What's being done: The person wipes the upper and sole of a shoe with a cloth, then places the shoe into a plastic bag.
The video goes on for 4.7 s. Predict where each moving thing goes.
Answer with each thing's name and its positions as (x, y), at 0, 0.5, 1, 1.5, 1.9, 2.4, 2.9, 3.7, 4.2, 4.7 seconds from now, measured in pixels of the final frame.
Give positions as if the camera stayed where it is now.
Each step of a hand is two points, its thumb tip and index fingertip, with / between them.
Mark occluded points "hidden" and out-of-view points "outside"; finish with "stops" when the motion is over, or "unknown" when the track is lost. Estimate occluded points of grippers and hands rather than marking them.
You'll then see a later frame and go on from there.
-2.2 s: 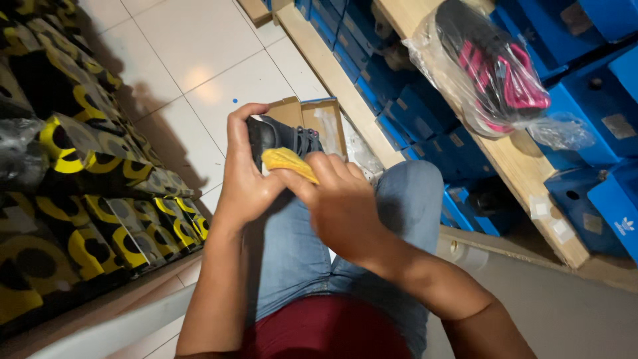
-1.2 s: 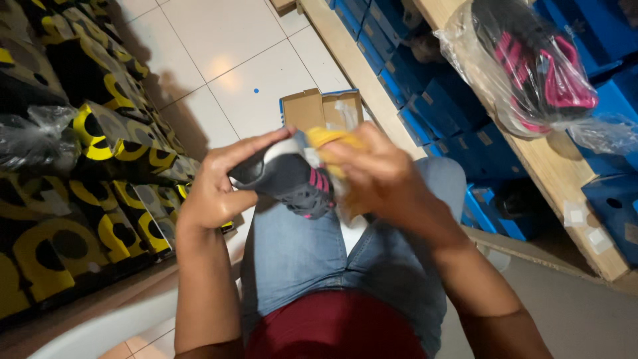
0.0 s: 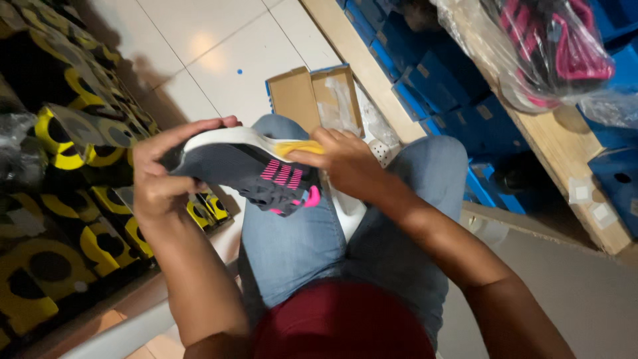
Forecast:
dark gray and pink sneaker: (249, 172) (247, 175) (240, 151) (320, 94) (359, 64) (427, 56) (406, 53) (412, 48) (413, 51) (421, 52)
yellow cloth: (299, 149) (286, 146) (328, 163) (372, 194) (387, 188) (407, 180) (406, 182) (405, 191) (414, 191) (411, 192)
left hand: (200, 201)/(218, 129) (201, 208)/(217, 137) (189, 182)/(184, 105) (257, 77)/(261, 46) (308, 29)/outside (451, 97)/(431, 102) (435, 103)/(430, 104) (459, 95)/(433, 109) (471, 96)/(453, 85) (438, 111)/(458, 51)
right hand: (324, 161)/(290, 159) (311, 168)/(278, 152) (331, 181)/(320, 156) (393, 167)/(382, 127) (403, 162)/(394, 132) (430, 150)/(429, 122) (439, 161)/(431, 119) (439, 174)/(426, 131) (458, 171)/(430, 126) (444, 178)/(436, 129)

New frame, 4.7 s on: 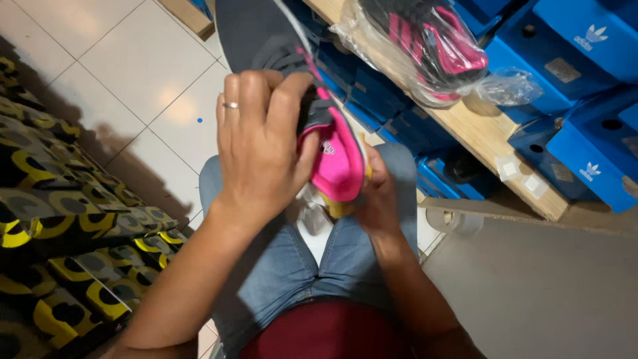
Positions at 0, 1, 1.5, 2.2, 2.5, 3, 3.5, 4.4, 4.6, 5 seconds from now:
dark gray and pink sneaker: (299, 85) (279, 103) (235, 113) (276, 98) outside outside outside (355, 6) stops
dark gray and pink sneaker: (427, 45) (427, 45) (427, 45) (427, 45) (427, 45) (427, 45) (427, 45) (427, 45) (440, 48) (422, 100)
yellow cloth: (341, 205) (331, 179) (312, 180) (394, 173) (431, 169) (455, 185) (419, 120) (548, 176) (584, 203) (594, 135)
clear plastic bag: (424, 56) (424, 56) (424, 56) (424, 56) (424, 56) (424, 56) (424, 56) (424, 56) (432, 55) (431, 82)
left hand: (313, 133)/(302, 84) (276, 158)/(284, 184) (254, 153)/(275, 174) (291, 139)/(284, 154) (321, 6)/(308, 21) outside outside (470, 142)/(483, 84) (475, 107)/(493, 93) (445, 137)/(454, 92)
right hand: (359, 187)/(355, 143) (314, 189)/(342, 158) (309, 184)/(325, 164) (418, 174)/(440, 158) (456, 170)/(469, 154) (487, 179)/(500, 172) (423, 103)/(447, 86) (565, 173)/(591, 159) (600, 194)/outside (602, 110)/(630, 96)

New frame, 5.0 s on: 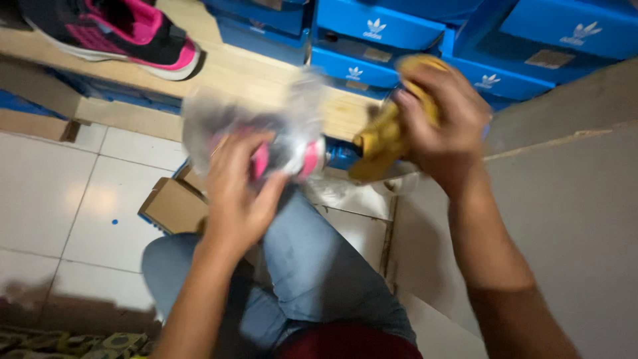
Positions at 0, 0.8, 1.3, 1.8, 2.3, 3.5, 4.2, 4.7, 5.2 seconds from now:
dark gray and pink sneaker: (264, 145) (244, 259) (248, 253) (256, 239) (256, 243) (255, 247) (238, 234) (264, 226) (249, 228)
yellow cloth: (397, 125) (317, 134) stops
clear plastic bag: (259, 130) (230, 241) (240, 243) (256, 224) (258, 227) (263, 228) (264, 237) (270, 235) (261, 240)
left hand: (293, 176)/(273, 140) (214, 276)/(203, 254) (250, 278)/(224, 259) (243, 260)/(224, 241) (276, 267)/(250, 266) (248, 258)/(239, 265) (275, 280)/(268, 290) (334, 281)/(319, 265) (293, 272)/(295, 279)
right hand: (397, 95)/(408, 77) (243, 260)/(232, 253) (246, 238)/(257, 241) (403, 125)/(397, 114) (281, 229)/(290, 207) (270, 247)/(275, 253) (275, 220)/(276, 218) (331, 201)/(325, 196) (325, 217)/(320, 212)

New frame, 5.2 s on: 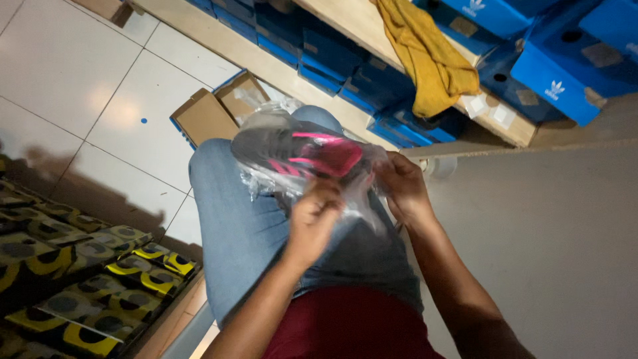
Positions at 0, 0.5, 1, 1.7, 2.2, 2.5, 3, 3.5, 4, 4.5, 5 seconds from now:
dark gray and pink sneaker: (299, 153) (306, 160) (298, 180) (297, 173) (374, 158) (476, 137) (343, 113) (310, 110) (341, 96) (417, 74) (307, 115)
clear plastic bag: (309, 168) (307, 178) (333, 190) (313, 188) (259, 174) (270, 176) (274, 211) (263, 205) (253, 203) (307, 202) (304, 236)
left hand: (340, 206)/(341, 212) (283, 214)/(274, 226) (404, 305)/(401, 308) (244, 161)/(247, 166) (134, 175)/(147, 172) (181, 197)/(173, 182) (213, 216)/(193, 184) (165, 219)/(123, 209) (347, 235)/(349, 199) (345, 301)/(360, 263) (305, 253)/(308, 245)
right hand: (379, 166)/(375, 159) (384, 191)/(395, 150) (388, 199)/(384, 175) (359, 208)/(360, 177) (397, 187)/(414, 133) (528, 177)/(554, 136) (455, 132)/(421, 123) (375, 119)/(345, 134) (419, 122)/(373, 128) (510, 126)/(449, 92) (401, 130)/(362, 131)

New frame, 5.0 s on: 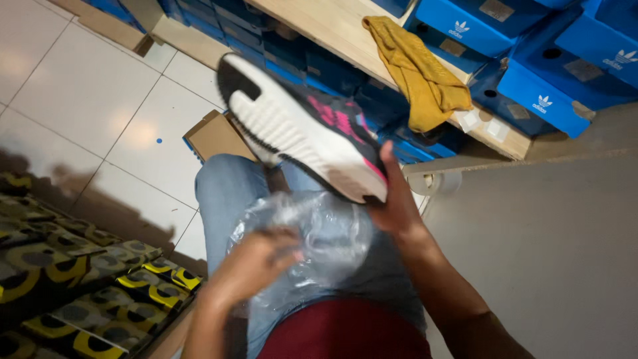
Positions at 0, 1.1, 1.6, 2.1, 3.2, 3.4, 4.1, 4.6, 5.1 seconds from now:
dark gray and pink sneaker: (304, 130) (247, 144) (252, 145) (228, 130) (217, 90) (232, 93) (217, 103) (201, 96) (152, 97)
yellow cloth: (419, 76) (403, 58) (449, 50) (509, 95) (245, 138) (255, 142) (240, 178) (243, 188) (248, 177)
clear plastic bag: (304, 244) (281, 256) stops
left hand: (304, 260)/(307, 253) (212, 162)/(246, 143) (215, 165)/(253, 142) (183, 145)/(224, 112) (198, 104)/(244, 90) (206, 106)/(253, 96) (176, 111)/(242, 93) (143, 104)/(207, 78) (104, 130)/(155, 82)
right hand: (389, 141)/(355, 143) (410, 78)/(433, 72) outside (560, 134)/(571, 93) (277, 150)/(231, 121) (276, 150)/(246, 116) (266, 167)/(221, 151) (281, 187)/(221, 172) (293, 158)/(272, 128)

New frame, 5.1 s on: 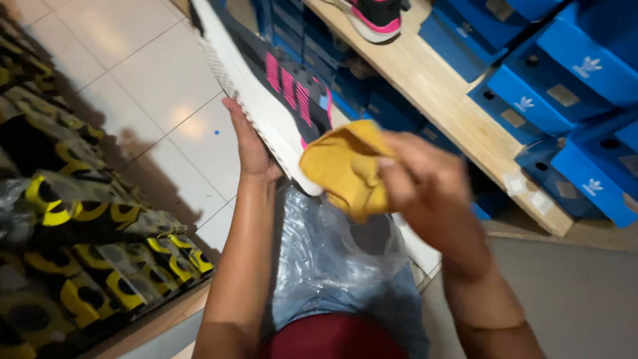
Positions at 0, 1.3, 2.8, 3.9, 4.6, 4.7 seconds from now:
dark gray and pink sneaker: (271, 92) (286, 102) (277, 106) (263, 109) (302, 119) (310, 119)
yellow cloth: (349, 168) (331, 171) (342, 187) (345, 202) (364, 184) (371, 179)
left hand: (230, 106)/(275, 82) (241, 115)/(279, 91) (256, 129)/(281, 101) (231, 130)/(259, 95) (264, 128)/(288, 111) (278, 135)/(306, 125)
right hand: (386, 164)/(376, 137) (336, 204)/(324, 179) (343, 208)/(337, 187) (331, 223)/(342, 197) (347, 197)/(367, 201) (353, 193)/(368, 197)

